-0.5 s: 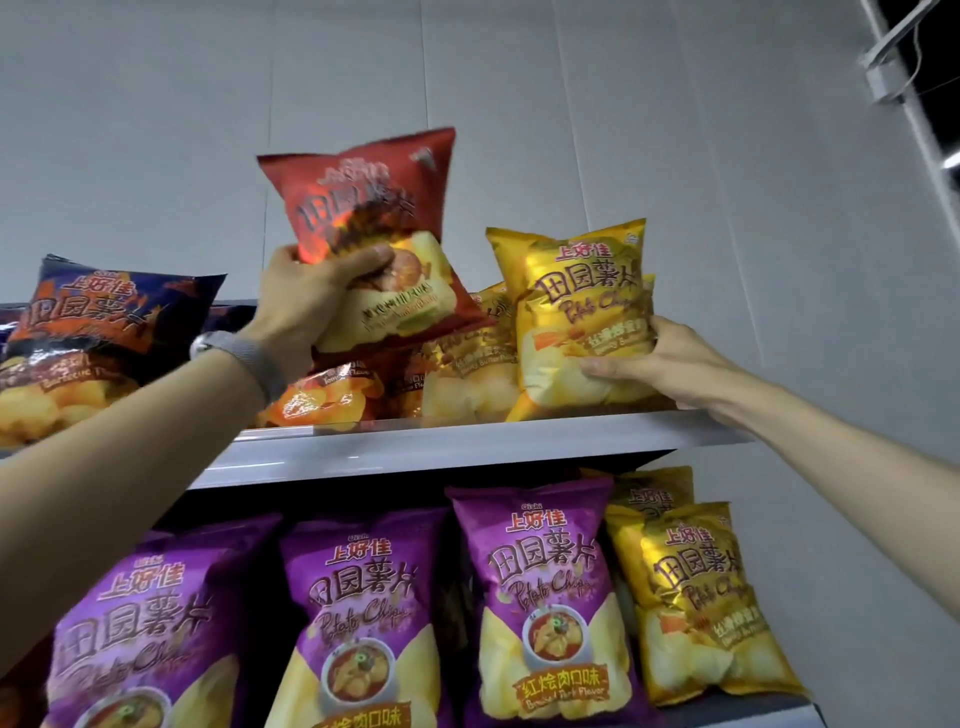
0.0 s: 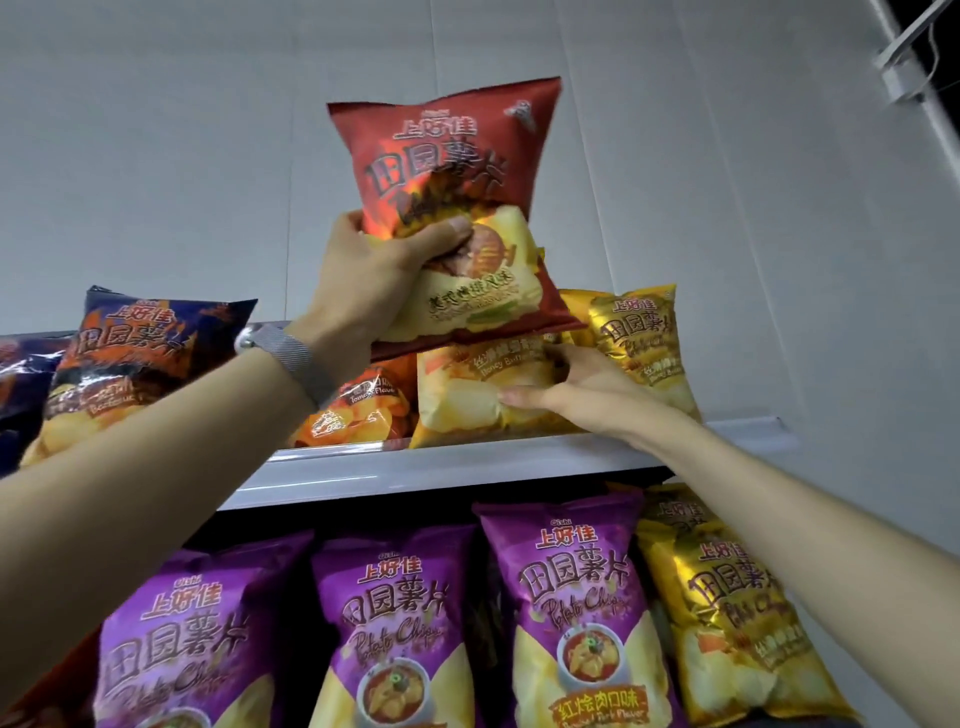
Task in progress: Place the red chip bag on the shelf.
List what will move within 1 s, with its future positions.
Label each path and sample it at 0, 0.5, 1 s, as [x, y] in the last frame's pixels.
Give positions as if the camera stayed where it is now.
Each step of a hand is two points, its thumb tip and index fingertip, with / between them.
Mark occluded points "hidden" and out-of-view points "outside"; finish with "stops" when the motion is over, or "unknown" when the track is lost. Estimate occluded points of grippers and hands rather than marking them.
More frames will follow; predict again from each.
red chip bag: [450, 218] [646, 242] [646, 335]
yellow chip bag: [489, 368] [473, 338] [473, 338]
left hand: [472, 226]/[408, 224] [669, 252]/[569, 237] [650, 316]/[589, 335]
right hand: [496, 386]/[531, 342] [696, 331]/[749, 277] [690, 371]/[695, 365]

